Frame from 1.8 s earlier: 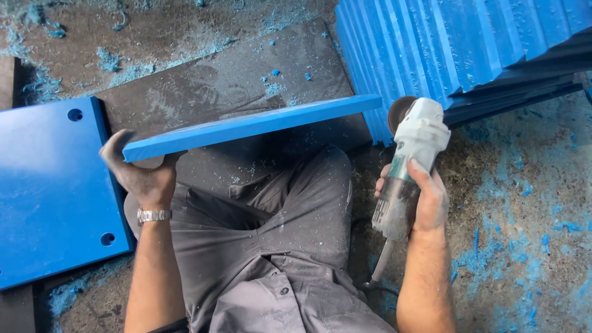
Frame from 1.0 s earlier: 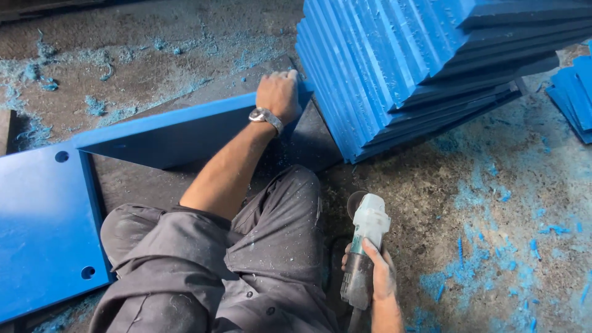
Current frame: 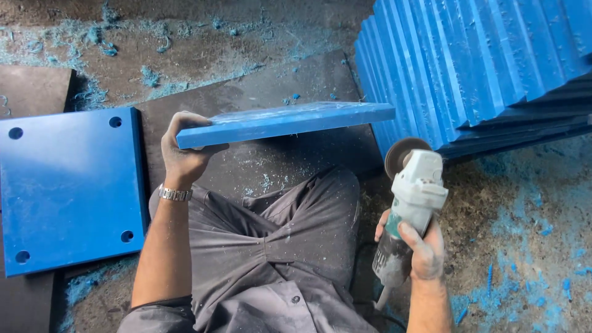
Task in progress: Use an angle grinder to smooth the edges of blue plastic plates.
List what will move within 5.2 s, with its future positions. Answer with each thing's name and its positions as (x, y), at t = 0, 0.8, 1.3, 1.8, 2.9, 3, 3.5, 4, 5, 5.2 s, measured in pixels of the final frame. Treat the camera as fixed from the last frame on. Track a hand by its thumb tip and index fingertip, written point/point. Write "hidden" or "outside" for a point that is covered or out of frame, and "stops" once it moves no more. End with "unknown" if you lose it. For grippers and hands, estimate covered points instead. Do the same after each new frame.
white and gray angle grinder: (408, 213) (375, 174) (385, 177) (320, 182) (322, 183) (300, 186) (258, 190) (247, 194) (389, 187) (439, 195)
blue plastic plate with four holes: (285, 121) (282, 123) (277, 123) (278, 124) (267, 127) (266, 129) (276, 129) (273, 131) (285, 126) (289, 127)
left hand: (228, 145)/(206, 124) (230, 149)/(204, 126) (230, 148)/(201, 127) (229, 148)/(200, 126) (224, 149)/(197, 128) (225, 148)/(197, 128) (215, 146)/(200, 129) (219, 144)/(202, 130) (233, 146)/(208, 129) (237, 143)/(201, 124)
right hand: (404, 226)/(393, 206) (364, 188)/(368, 168) (371, 187)/(371, 170) (314, 206)/(324, 175) (307, 199)/(313, 180) (287, 202)/(294, 182) (239, 212)/(251, 182) (234, 221)/(245, 188) (385, 186)/(374, 180) (443, 192)/(428, 183)

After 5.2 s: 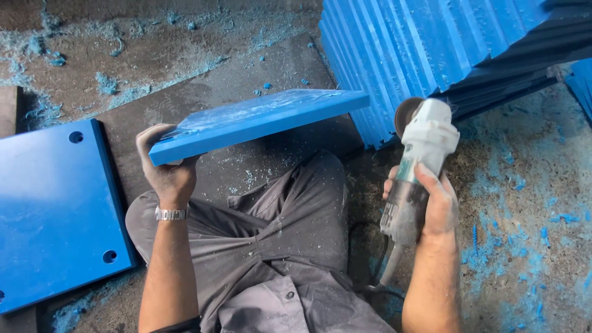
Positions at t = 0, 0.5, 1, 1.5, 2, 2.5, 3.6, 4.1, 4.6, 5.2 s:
white and gray angle grinder: (417, 169) (408, 219) (415, 234) (399, 222) (383, 173) (294, 196) (284, 189) (221, 210) (394, 145) (409, 201)
blue plastic plate with four holes: (259, 119) (248, 95) (259, 65) (251, 121) (247, 131) (247, 131) (245, 132) (247, 131) (254, 133) (252, 111)
left hand: (207, 143)/(164, 128) (311, 75)/(318, 52) (299, 14)/(287, 8) (179, 159)/(157, 143) (181, 176)/(157, 158) (191, 175)/(162, 160) (192, 171)/(161, 157) (187, 169)/(161, 158) (194, 175)/(164, 162) (303, 88)/(300, 70)
right hand: (421, 166)/(406, 159) (410, 214)/(397, 208) (414, 229)/(403, 225) (397, 229)/(387, 216) (373, 185)/(371, 170) (289, 215)/(287, 194) (276, 210)/(276, 189) (214, 226)/(219, 206) (393, 142)/(382, 144) (408, 198)/(396, 196)

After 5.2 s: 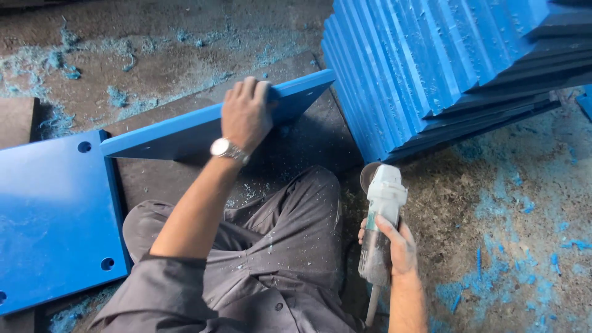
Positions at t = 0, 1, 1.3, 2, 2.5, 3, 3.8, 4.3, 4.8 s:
white and gray angle grinder: (381, 222) (376, 221) (353, 201) (352, 159) (347, 160) (282, 172) (310, 169) (315, 173) (259, 180)
blue plastic plate with four holes: (217, 125) (231, 89) (211, 120) (211, 128) stops
left hand: (271, 103)/(266, 85) (159, 102)/(141, 78) (158, 143)/(124, 127) (161, 153)/(129, 140) (161, 154)/(127, 140) (161, 156)/(125, 138) (164, 161)/(127, 145) (165, 159)/(124, 142) (163, 155)/(125, 141)
right hand: (380, 218)/(369, 216) (372, 222)/(365, 218) (344, 209)/(341, 196) (339, 169)/(345, 149) (334, 173)/(341, 150) (274, 193)/(283, 166) (296, 186)/(302, 164) (301, 190)/(310, 166) (245, 202)/(257, 174)

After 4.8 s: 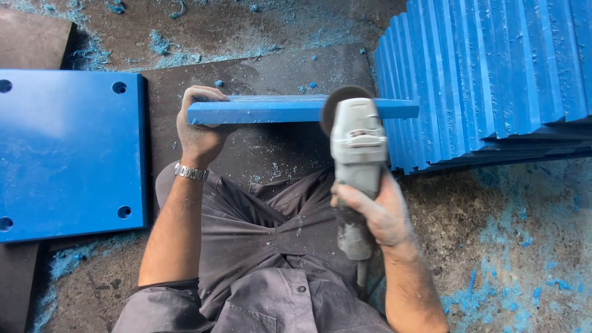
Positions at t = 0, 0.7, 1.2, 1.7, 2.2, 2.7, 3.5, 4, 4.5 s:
white and gray angle grinder: (357, 171) (279, 169) (249, 169) (253, 173) (263, 173) (293, 189) (443, 243) (425, 239) (433, 237)
blue plastic plate with four holes: (301, 108) (303, 111) (298, 113) (300, 113) (302, 111) (302, 107) (318, 108) (321, 95) (361, 101)
left hand: (247, 122)/(218, 99) (240, 119)/(217, 102) (239, 117)/(218, 102) (243, 120)/(220, 103) (243, 120)/(222, 102) (242, 121)/(221, 103) (295, 108)/(289, 81) (432, 96)/(426, 70) (424, 88)/(429, 72)
right hand: (343, 190)/(350, 164) (272, 194)/(283, 161) (245, 193)/(259, 159) (248, 193)/(259, 161) (257, 192)/(267, 161) (284, 202)/(285, 180) (439, 249)/(432, 231) (401, 239)/(436, 240) (410, 247)/(439, 239)

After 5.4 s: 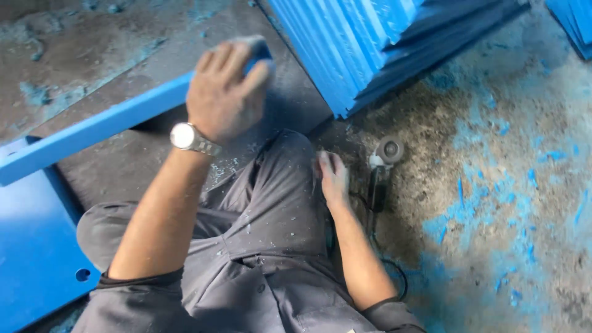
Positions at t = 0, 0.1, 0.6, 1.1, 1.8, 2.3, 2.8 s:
blue plastic plate with four holes: (130, 116) (145, 128) (187, 151) (158, 178) outside outside outside
left hand: (262, 85)/(266, 72) (271, 120)/(272, 107) (235, 240)/(234, 221) (140, 246)/(147, 235) outside outside (46, 263)/(69, 274)
right hand: (326, 155)/(323, 155) (311, 139)/(286, 142) (280, 139)/(267, 140) (263, 164)/(251, 149) (73, 227)/(69, 228) (33, 256)/(51, 247) (39, 249)/(70, 229)

